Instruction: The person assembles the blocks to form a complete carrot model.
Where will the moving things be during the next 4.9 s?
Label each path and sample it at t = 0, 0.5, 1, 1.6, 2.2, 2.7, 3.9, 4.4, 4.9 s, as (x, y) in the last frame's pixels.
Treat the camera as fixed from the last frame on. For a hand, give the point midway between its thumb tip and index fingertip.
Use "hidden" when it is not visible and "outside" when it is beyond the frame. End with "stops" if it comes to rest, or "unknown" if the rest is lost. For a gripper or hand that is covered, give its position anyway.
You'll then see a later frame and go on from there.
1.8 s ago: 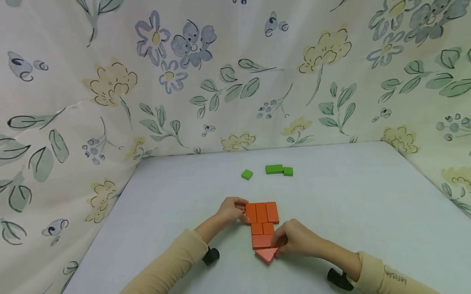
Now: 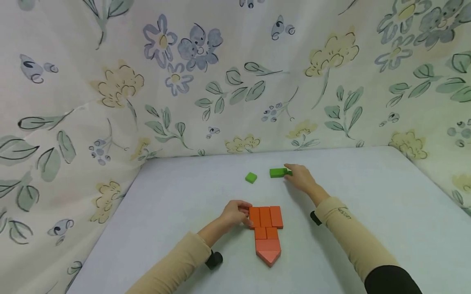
long green rectangular block: (278, 172) (276, 175) (272, 182) (262, 200) stops
right hand: (285, 172) (282, 175) (277, 183) (268, 199) (265, 201) (267, 202) (266, 192) (256, 175) (253, 177)

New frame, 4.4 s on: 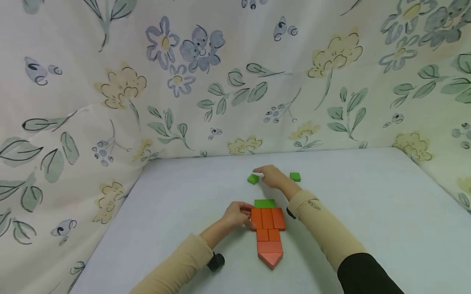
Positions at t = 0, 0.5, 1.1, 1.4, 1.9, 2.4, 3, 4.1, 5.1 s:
small green square block: (253, 179) (252, 180) (256, 188) (255, 193) stops
small green square block: (295, 176) (295, 176) (295, 176) (295, 176) (295, 176) (295, 176) (295, 176) (292, 179) (269, 194)
right hand: (258, 176) (255, 178) (257, 188) (256, 193) (257, 195) (258, 195) (260, 195) (295, 180) (272, 195)

